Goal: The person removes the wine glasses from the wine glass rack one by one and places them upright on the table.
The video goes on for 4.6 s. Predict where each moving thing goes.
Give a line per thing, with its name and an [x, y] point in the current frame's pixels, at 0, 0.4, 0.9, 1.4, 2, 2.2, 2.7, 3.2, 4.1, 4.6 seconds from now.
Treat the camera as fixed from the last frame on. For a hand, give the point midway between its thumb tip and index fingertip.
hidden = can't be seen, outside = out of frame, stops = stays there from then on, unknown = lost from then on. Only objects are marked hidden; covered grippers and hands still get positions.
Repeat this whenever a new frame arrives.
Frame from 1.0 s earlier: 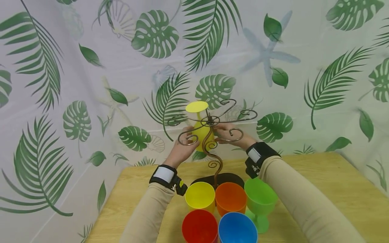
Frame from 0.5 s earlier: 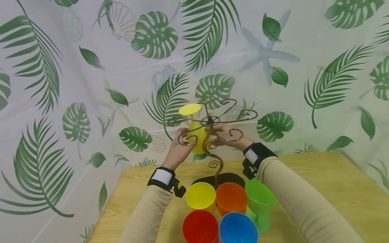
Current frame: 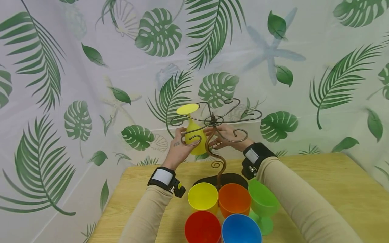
yellow plastic wine glass: [194, 132] [190, 133] [187, 134] [182, 137] [180, 140] [179, 143] [178, 149] [181, 154] [189, 167] [201, 171]
left hand: [200, 134] [196, 134] [193, 135] [188, 138] [185, 139] [184, 140] [183, 147] [184, 151] [191, 163] [202, 165]
right hand: [211, 131] [209, 131] [213, 131] [226, 135] [208, 152] [202, 151] [196, 151] [197, 157] [207, 170] [219, 169]

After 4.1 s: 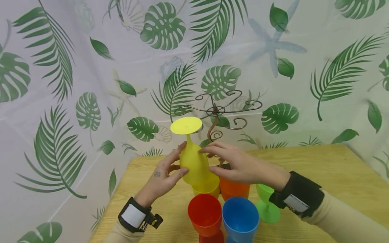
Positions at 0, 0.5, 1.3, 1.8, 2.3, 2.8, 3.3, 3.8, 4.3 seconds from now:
yellow plastic wine glass: [193, 156] [203, 159] [232, 167] [248, 176] [262, 191] [279, 194] [294, 207] [287, 212] hidden
left hand: [195, 153] [205, 153] [230, 157] [243, 163] [251, 173] [254, 178] [261, 181] [266, 193] unknown
right hand: [209, 158] [221, 157] [250, 165] [260, 177] [268, 187] [277, 197] [293, 201] [289, 200] unknown

